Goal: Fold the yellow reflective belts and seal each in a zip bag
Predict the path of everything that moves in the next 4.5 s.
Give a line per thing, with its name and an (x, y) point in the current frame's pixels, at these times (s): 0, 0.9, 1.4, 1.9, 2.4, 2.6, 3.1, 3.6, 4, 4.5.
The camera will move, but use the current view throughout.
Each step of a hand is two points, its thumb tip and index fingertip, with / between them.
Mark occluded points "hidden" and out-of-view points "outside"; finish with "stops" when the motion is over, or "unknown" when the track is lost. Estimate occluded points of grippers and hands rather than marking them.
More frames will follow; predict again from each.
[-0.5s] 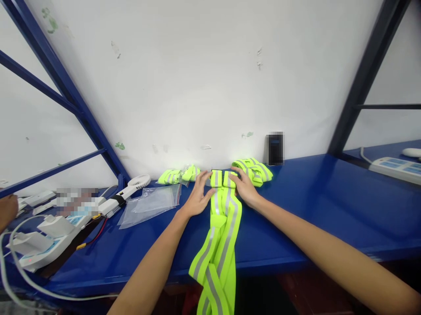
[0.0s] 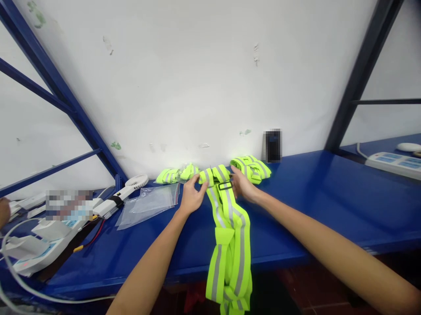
yellow reflective belt with black buckle: (228, 223) (223, 225) stops
left hand: (207, 182)/(207, 176) (213, 188)/(205, 172) (210, 187)/(208, 181) (210, 188)/(209, 184) (215, 187)/(214, 184) (216, 190)/(215, 185) (217, 190)/(216, 185) stops
right hand: (230, 169)/(221, 180) (221, 176)/(224, 183) (221, 195)/(215, 185) (220, 186)/(219, 187) (222, 186)/(217, 182) stops

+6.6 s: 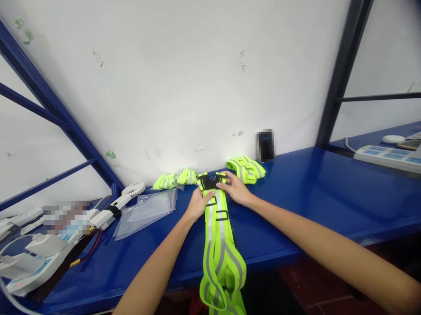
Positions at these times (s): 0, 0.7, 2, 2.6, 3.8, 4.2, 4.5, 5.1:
yellow reflective belt with black buckle: (218, 227) (218, 227) (221, 224) (217, 221) (213, 224) (216, 221) (217, 219) (219, 218)
left hand: (216, 192)/(214, 186) (216, 191)/(212, 184) (208, 185)/(208, 181) (211, 192)/(208, 183) (206, 192)/(204, 184) (201, 184)/(197, 172) (209, 189)/(210, 180) (216, 192)/(215, 190)
right hand: (216, 184)/(218, 177) (217, 186)/(218, 177) (216, 189)/(216, 177) (217, 188)/(213, 183) (215, 187)/(208, 182) (218, 191)/(212, 179) (220, 190)/(214, 177) (222, 189)/(215, 175)

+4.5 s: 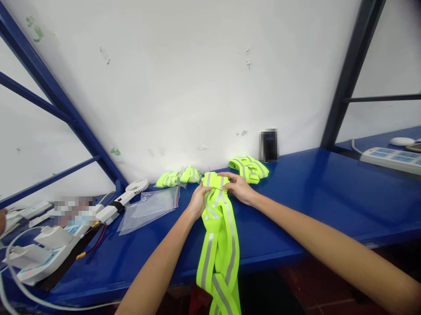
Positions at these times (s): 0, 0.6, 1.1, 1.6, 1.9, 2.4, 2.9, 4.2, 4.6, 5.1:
yellow reflective belt with black buckle: (219, 217) (221, 216) (222, 216) (221, 217) (225, 218) (225, 217) (223, 213) (217, 206) (219, 204) (215, 200)
left hand: (212, 187)/(212, 178) (218, 190)/(217, 189) (219, 190)/(219, 187) (220, 197)/(218, 189) (219, 195)/(218, 186) (214, 190)/(211, 178) (211, 189)/(205, 173) (217, 195)/(211, 180) (209, 182)/(216, 183) (207, 185)/(205, 175)
right hand: (223, 188)/(217, 175) (225, 187)/(218, 174) (225, 189)/(217, 173) (225, 190)/(220, 176) (228, 191)/(220, 185) (222, 191)/(215, 178) (220, 190)/(216, 179) (218, 188)/(221, 179) (221, 188)/(221, 183) (222, 184)/(217, 173)

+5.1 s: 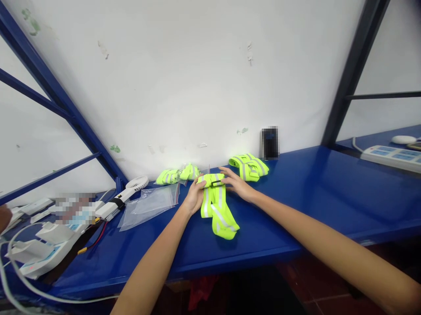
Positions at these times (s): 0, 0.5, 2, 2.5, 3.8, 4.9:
yellow reflective belt with black buckle: (215, 197) (216, 192) (218, 189) (221, 188) (217, 196) (216, 193)
left hand: (207, 182)/(205, 173) (214, 192)/(209, 173) (210, 197)/(213, 180) (214, 200)/(215, 180) (210, 201)/(216, 186) (212, 196)/(216, 181)
right hand: (222, 181)/(217, 170) (220, 191)/(219, 175) (221, 189)/(214, 171) (224, 181)/(218, 177) (229, 184)/(219, 184) (219, 209)/(212, 177)

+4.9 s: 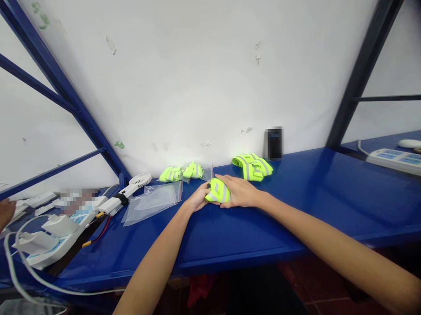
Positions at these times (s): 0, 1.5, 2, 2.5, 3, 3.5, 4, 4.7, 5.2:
yellow reflective belt with black buckle: (219, 191) (221, 190) (225, 180) (224, 190) (227, 180) (223, 188) (225, 193) (222, 192) (226, 188)
clear plastic zip bag: (157, 198) (157, 198) (156, 198) (167, 197) (194, 194) (199, 193) (197, 186) stops
left hand: (215, 193)/(220, 179) (212, 176)/(219, 180) (188, 184)/(180, 181) (196, 184)/(189, 187) (212, 187)/(212, 194) (214, 186)/(215, 190) (211, 185)/(210, 190) (219, 186)/(219, 184) (218, 193)/(222, 175)
right hand: (222, 207)/(216, 175) (223, 203)/(213, 175) (226, 192)/(222, 165) (224, 199)/(217, 179) (224, 184)/(220, 169) (223, 196)/(215, 177) (222, 199)/(217, 182) (220, 199)/(217, 183) (227, 179)/(220, 182)

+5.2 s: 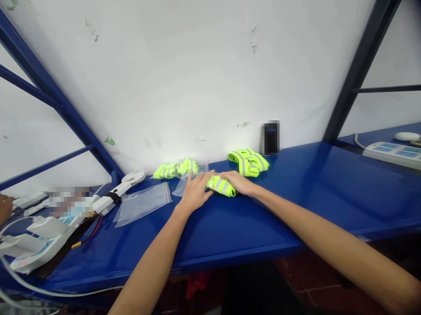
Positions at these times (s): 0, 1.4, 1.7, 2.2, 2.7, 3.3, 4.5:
right hand: (221, 175)/(214, 179) (222, 191)/(212, 171) (223, 187)/(212, 173) stops

